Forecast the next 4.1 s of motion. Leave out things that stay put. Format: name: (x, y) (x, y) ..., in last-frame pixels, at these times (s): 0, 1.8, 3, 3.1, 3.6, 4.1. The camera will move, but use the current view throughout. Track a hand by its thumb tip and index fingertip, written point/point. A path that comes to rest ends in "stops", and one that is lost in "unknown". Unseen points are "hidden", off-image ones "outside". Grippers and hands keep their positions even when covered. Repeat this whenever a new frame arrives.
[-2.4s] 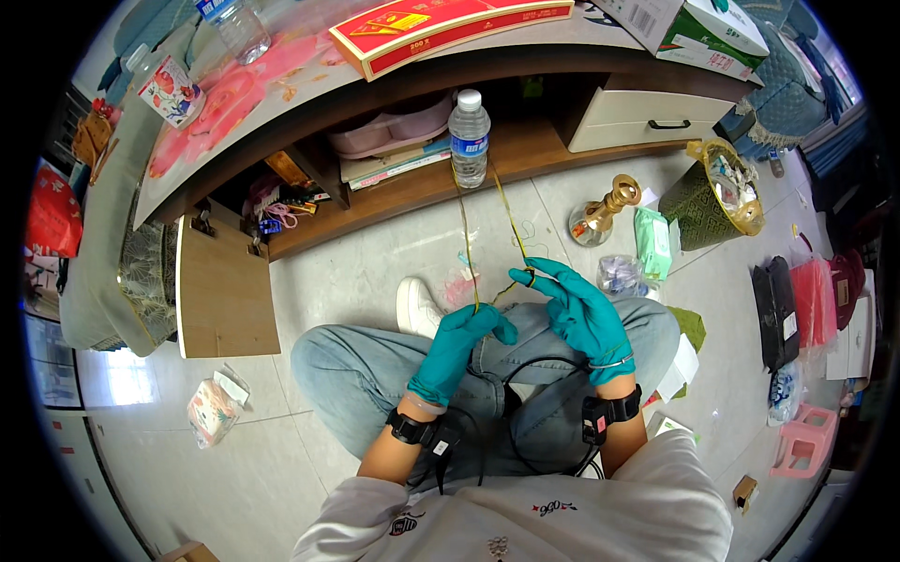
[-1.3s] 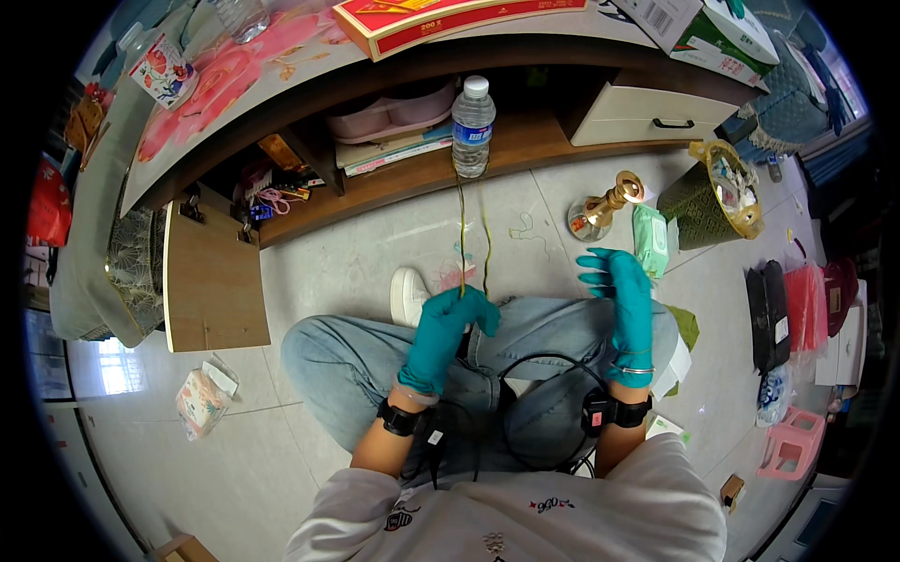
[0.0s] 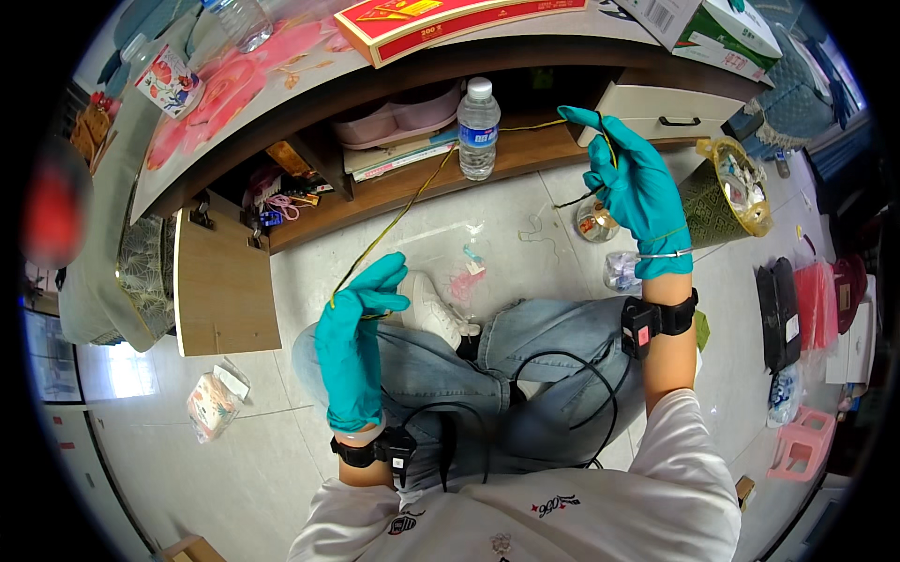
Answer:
yellow and black cord: (447, 157) (503, 258) (497, 255) (497, 256) (498, 222) (489, 187)
left hand: (348, 297)/(396, 305) (439, 322)/(452, 304) (508, 296)/(513, 296) (511, 300)/(508, 298) (503, 303)/(500, 294) (434, 283)/(449, 262)
right hand: (619, 124)/(575, 118) (515, 301)/(486, 308) (548, 319)/(536, 312) (561, 297)/(549, 290) (539, 266)/(523, 273) (572, 268)/(559, 269)

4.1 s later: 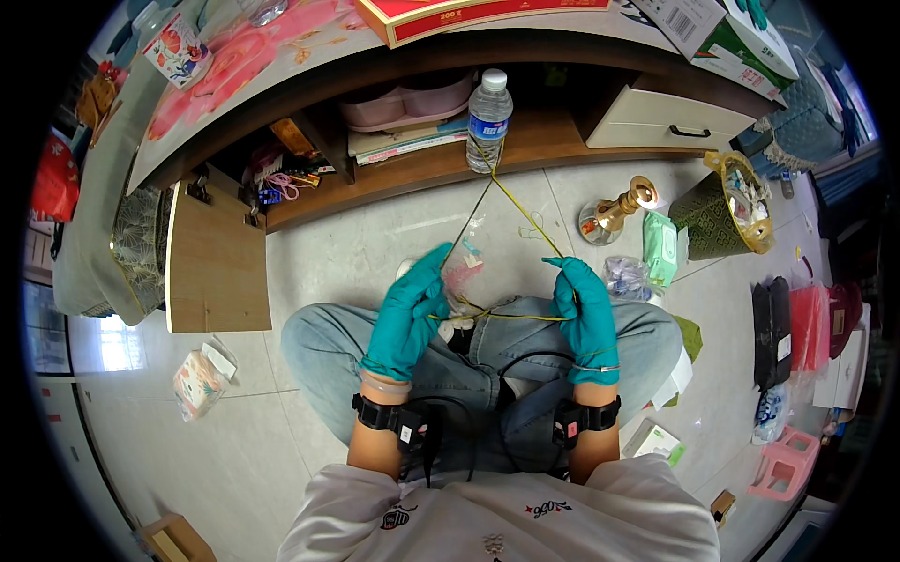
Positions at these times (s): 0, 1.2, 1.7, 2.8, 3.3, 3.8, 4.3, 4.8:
yellow and black cord: (495, 180) (494, 237) (498, 182) (495, 229) (492, 196) (488, 199) (489, 217) (482, 218)
left hand: (432, 273)/(448, 253) (496, 308)/(493, 300) (415, 255)/(422, 256) (496, 308)/(496, 295) (421, 256)/(433, 278) (467, 273)/(489, 276) (474, 248)/(496, 249) (469, 253)/(490, 258)
right hand: (573, 268)/(560, 268) (508, 278)/(501, 288) (586, 259)/(568, 261) (509, 281)/(496, 284) (564, 261)/(548, 265) (555, 264)/(542, 256) (500, 299)/(494, 280) (479, 164)/(514, 140)

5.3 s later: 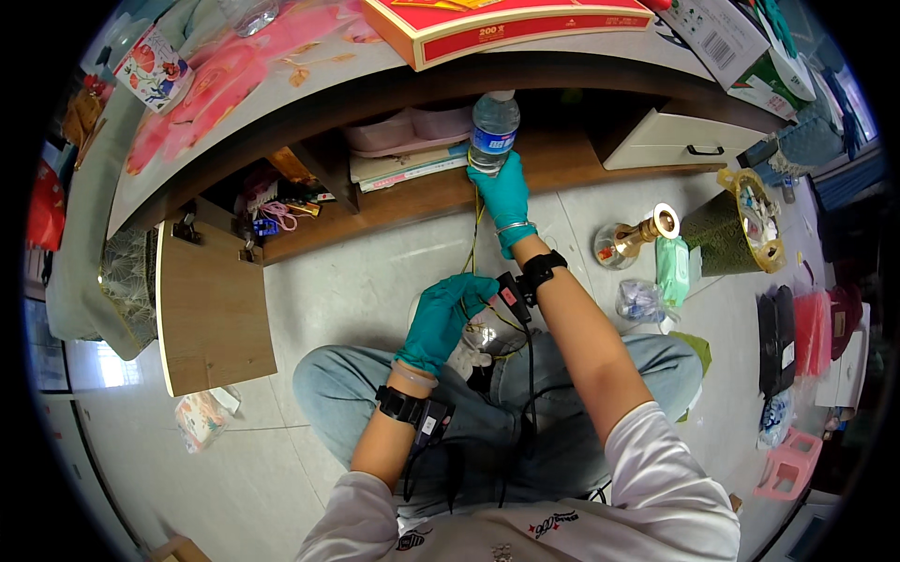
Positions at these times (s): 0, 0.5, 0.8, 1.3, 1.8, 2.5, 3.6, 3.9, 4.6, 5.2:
yellow and black cord: (475, 242) (474, 245) (489, 245) (495, 243) (493, 216) (486, 208) (481, 239) (476, 233) (477, 230) (481, 238)
left hand: (464, 283)/(486, 282) (467, 292)/(484, 293) (479, 289)/(497, 291) (496, 303)/(485, 300) (459, 267)/(452, 291) (466, 264)/(486, 278) (483, 282)/(475, 289) (474, 281)/(464, 290) (473, 279)/(466, 287) (489, 290)/(476, 297)
right hand: (468, 169)/(499, 151) (461, 169)/(493, 149) (508, 173)/(530, 165) (501, 279)/(496, 289) (550, 244)/(535, 251) (526, 259)/(526, 260) (524, 249)/(515, 244) (621, 231)/(638, 227) (629, 228)/(644, 229) (535, 258)/(526, 248)

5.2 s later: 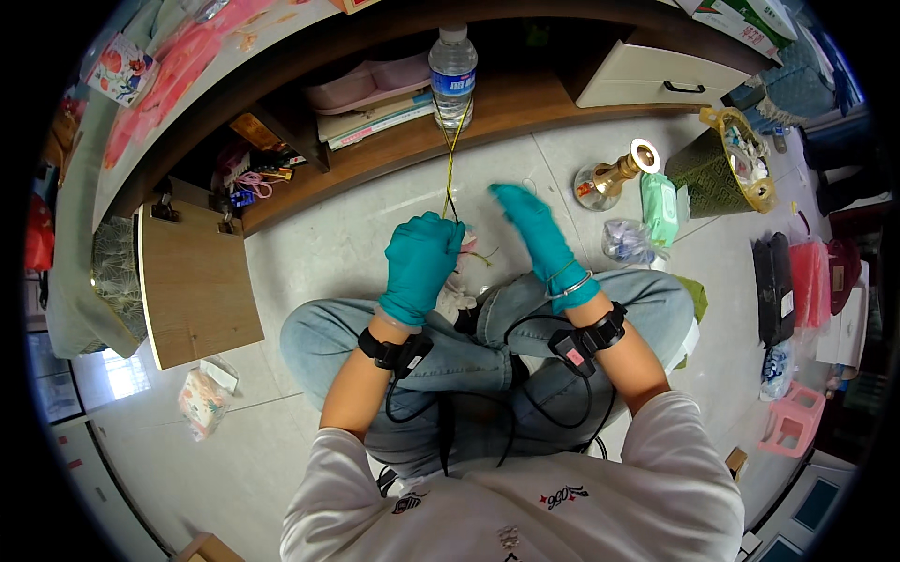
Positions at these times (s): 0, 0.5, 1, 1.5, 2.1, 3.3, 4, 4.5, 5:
yellow and black cord: (450, 180) (461, 168) (461, 137) (457, 143) (455, 177) (453, 166) (460, 175) (463, 146) (453, 176)
left hand: (462, 231)/(451, 240) (469, 234)/(458, 232) (394, 185)/(402, 172) (445, 212)/(465, 225) (465, 231)/(457, 231) (443, 211)/(465, 217) (470, 231)/(464, 226) (422, 200)/(441, 199) (448, 217)/(461, 225)
right hand: (508, 196)/(500, 188) (511, 189)/(494, 192) (544, 170)/(523, 173) (515, 197)/(503, 205) (475, 210)/(465, 216) (465, 222)/(461, 227) (483, 198)/(472, 203) (516, 184)/(498, 187) (459, 236)/(451, 248)

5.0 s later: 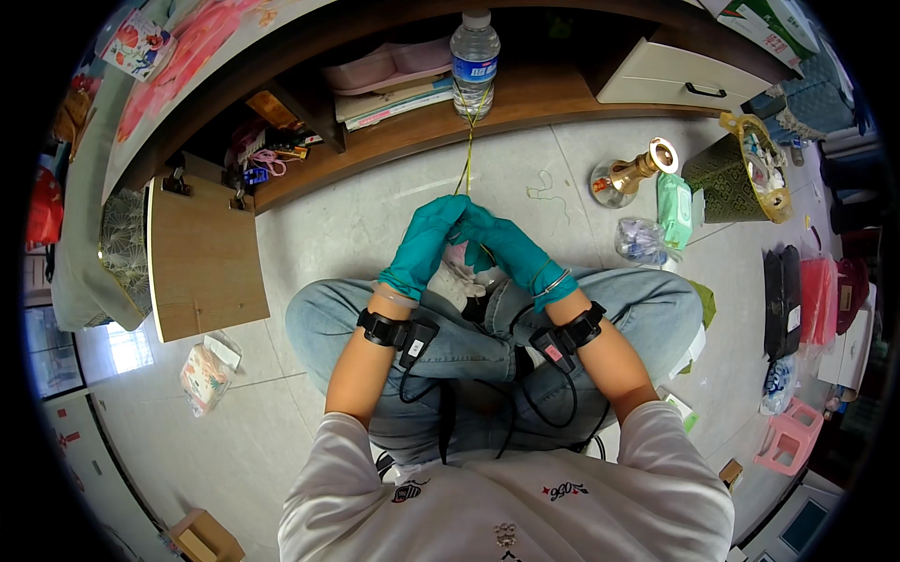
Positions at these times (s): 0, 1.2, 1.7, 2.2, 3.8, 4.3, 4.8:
yellow and black cord: (468, 163) (476, 125) (471, 159) (470, 161) (473, 152) (472, 160) (466, 165)
left hand: (461, 203)/(475, 212) (427, 182)/(443, 192) (460, 204)/(477, 212) (477, 231)/(468, 228) (452, 202)/(462, 197) (461, 212)/(477, 222) (464, 218)/(463, 214)
right hand: (472, 224)/(462, 235) (554, 164)/(527, 168) (478, 217)/(466, 228) (479, 209)/(470, 208) (532, 179)/(516, 185) (488, 206)/(479, 218) (497, 198)/(486, 200)

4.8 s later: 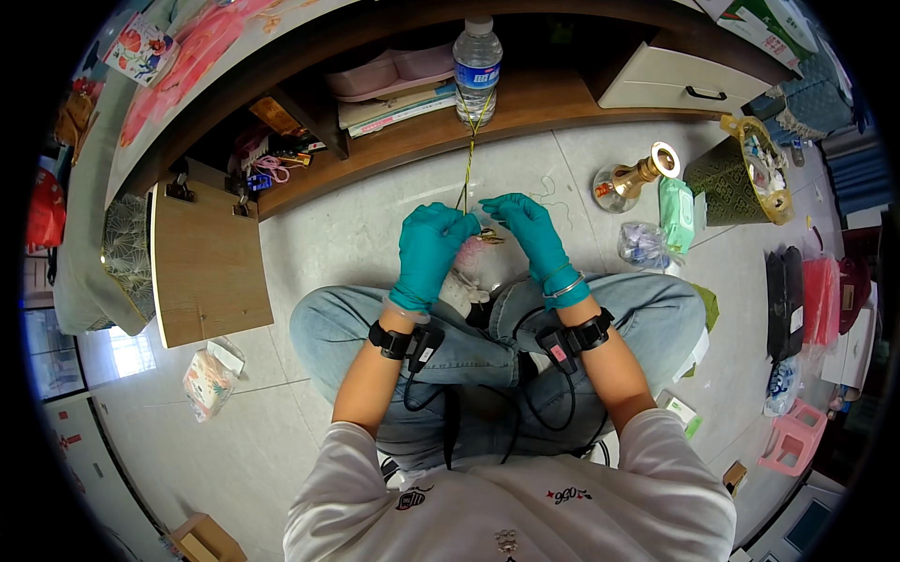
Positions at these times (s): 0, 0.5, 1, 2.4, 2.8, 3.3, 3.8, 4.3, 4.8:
yellow and black cord: (468, 171) (481, 171) (476, 144) (467, 175) (472, 178) (473, 153) (471, 156) (462, 175) (472, 168)
left hand: (467, 224)/(466, 220) (471, 224)/(465, 212) (425, 198)/(435, 187) (471, 226)/(472, 226) (482, 240)/(475, 234) (422, 194)/(437, 200) (458, 216)/(476, 217) (450, 212)/(458, 229) (483, 235)/(473, 239)
right hand: (500, 204)/(489, 206) (505, 200)/(490, 200) (530, 188)/(514, 196) (509, 203)/(495, 202) (486, 218)/(475, 222) (535, 192)/(514, 196) (522, 197)/(508, 203) (504, 221)/(487, 226) (484, 215)/(475, 214)

